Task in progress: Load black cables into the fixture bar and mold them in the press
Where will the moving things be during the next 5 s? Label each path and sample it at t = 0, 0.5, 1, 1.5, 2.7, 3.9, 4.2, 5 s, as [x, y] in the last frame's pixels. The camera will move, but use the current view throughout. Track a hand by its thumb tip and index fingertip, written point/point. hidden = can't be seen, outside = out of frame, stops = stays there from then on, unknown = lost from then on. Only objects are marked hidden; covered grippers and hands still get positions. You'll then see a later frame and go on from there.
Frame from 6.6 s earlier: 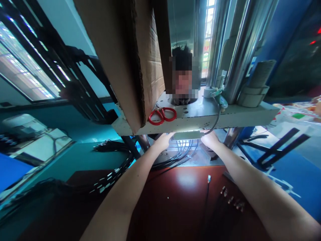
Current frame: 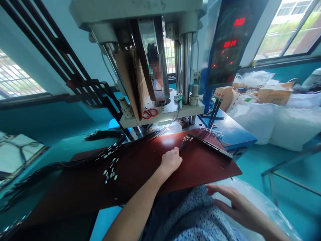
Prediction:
black cable bundle with metal plugs: [173, 159] [178, 178] [174, 181] [169, 181] [175, 188] [173, 189] [173, 191] [173, 192]
dark slotted fixture bar: [211, 145] [211, 145] [211, 145] [209, 143] [180, 150] [181, 151] [181, 152] [179, 154]
left hand: [178, 157]/[178, 155] [182, 178]/[183, 183] [187, 161]/[188, 171] [172, 153]/[176, 156] [189, 161]/[185, 167] [183, 159]/[182, 165] stops
right hand: [214, 198]/[205, 185] [176, 159]/[170, 161] [169, 157]/[164, 154] [217, 152]/[214, 145] [186, 157]/[181, 159] [186, 157]/[183, 152] [187, 157]/[183, 152] [185, 157]/[181, 153]

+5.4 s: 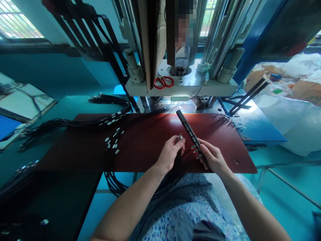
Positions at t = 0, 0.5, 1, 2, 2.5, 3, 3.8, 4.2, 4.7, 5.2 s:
dark slotted fixture bar: [193, 139] [191, 141] [191, 140] [193, 140] [191, 141] [187, 144] stops
left hand: [187, 139]/[184, 143] [193, 147]/[188, 148] [196, 146]/[190, 148] [187, 145]/[184, 147] [179, 144]/[173, 142] [185, 145]/[179, 144] [180, 136]/[176, 136] [178, 134]/[175, 139] [177, 134]/[174, 140] [175, 133]/[175, 139]
right hand: [200, 145]/[194, 138] [199, 147]/[192, 140] [200, 147]/[193, 139] [200, 147]/[194, 140] [199, 148]/[192, 142] [196, 149]/[189, 144] [195, 147]/[190, 142] [197, 148]/[190, 142] [193, 149]/[188, 142] [196, 146]/[191, 141]

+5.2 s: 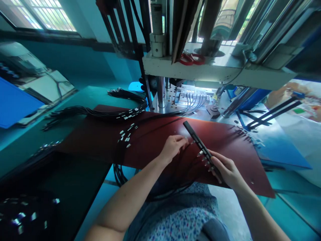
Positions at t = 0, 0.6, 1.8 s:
left hand: [191, 138]/[189, 145] [190, 145]/[186, 146] [191, 150]/[190, 150]

